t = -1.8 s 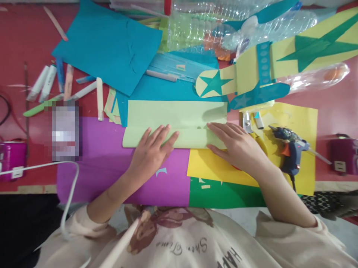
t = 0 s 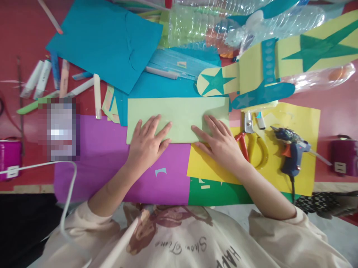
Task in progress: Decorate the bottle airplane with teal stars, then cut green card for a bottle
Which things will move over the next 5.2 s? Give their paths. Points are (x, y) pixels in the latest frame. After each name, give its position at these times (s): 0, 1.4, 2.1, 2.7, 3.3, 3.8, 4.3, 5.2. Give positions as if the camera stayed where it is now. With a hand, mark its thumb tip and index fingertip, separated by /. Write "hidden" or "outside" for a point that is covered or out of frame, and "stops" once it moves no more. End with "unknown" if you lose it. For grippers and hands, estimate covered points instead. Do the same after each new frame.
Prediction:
right hand: (195, 141)/(192, 127) (195, 140)/(191, 126) (195, 139)/(191, 126) (192, 144)/(186, 133) (182, 155)/(174, 144) (180, 158)/(174, 144) (204, 133)/(199, 122) (204, 132)/(199, 123)

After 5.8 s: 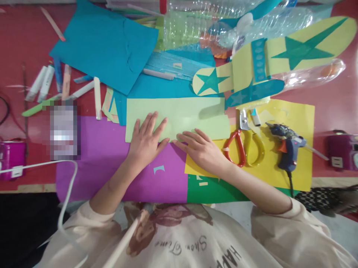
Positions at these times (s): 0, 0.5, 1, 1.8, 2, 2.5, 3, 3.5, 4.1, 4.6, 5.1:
light green card sheet: (176, 119) (176, 120) (175, 120) (176, 120) (175, 120) (175, 120) (176, 120) (180, 120) (184, 99) (168, 86) (195, 92)
left hand: (167, 137)/(166, 119) (169, 139)/(167, 119) (169, 139)/(169, 122) (160, 158)/(159, 143) (149, 157)/(147, 144) (137, 158)/(136, 140) (135, 156)/(136, 143) (133, 156)/(136, 143) (152, 154)/(157, 142) (161, 107)/(156, 87) (173, 122)/(156, 90)
right hand: (184, 149)/(174, 142) (204, 148)/(193, 143) (223, 150)/(212, 143) (214, 154)/(205, 147) (218, 154)/(212, 146) (222, 150)/(217, 139) (227, 143)/(230, 123) (232, 127)/(224, 117) (228, 128)/(229, 114) (216, 121)/(202, 129) (205, 108)/(193, 112)

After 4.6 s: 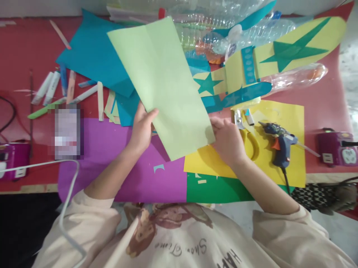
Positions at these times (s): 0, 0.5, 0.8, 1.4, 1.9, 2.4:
light green card sheet: (167, 89) (192, 94) (197, 99) (192, 96) (186, 92) (180, 89)
left hand: (160, 109)/(155, 90) (172, 122)/(156, 93) (184, 136)/(178, 107) (165, 117)/(171, 121) (158, 112)/(166, 115) (158, 112)/(160, 112)
right hand: (212, 121)/(199, 129) (202, 109)/(191, 113) (202, 109)/(186, 117) (209, 107)/(196, 112) (214, 101)/(216, 107) (212, 105)/(213, 93)

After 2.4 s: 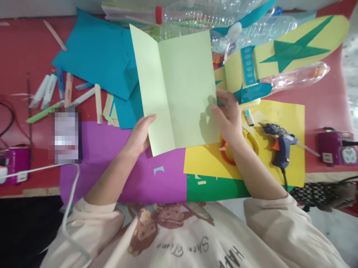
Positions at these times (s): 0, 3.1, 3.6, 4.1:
light green card sheet: (179, 91) (145, 69) stops
scissors with red and yellow handles: (245, 134) hidden hidden (201, 167)
left hand: (157, 114)/(159, 114) (140, 112)/(141, 105) (140, 112)/(143, 104) (140, 113)/(140, 100)

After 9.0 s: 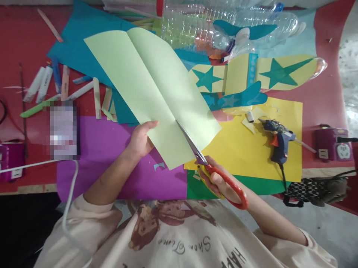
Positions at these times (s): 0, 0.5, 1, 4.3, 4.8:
light green card sheet: (157, 93) (157, 89) (159, 92) (172, 105) (175, 110)
right hand: (210, 174)/(196, 171) (209, 175)/(193, 168) (219, 176)/(205, 176) (214, 177)/(200, 172) (218, 179)/(202, 173)

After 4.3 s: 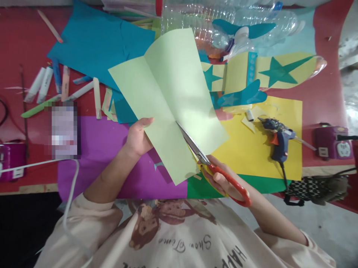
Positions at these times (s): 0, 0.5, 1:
light green card sheet: (172, 104) (175, 110) (175, 111)
right hand: (214, 175)/(200, 171) (218, 177)/(202, 172) (219, 175)/(210, 178)

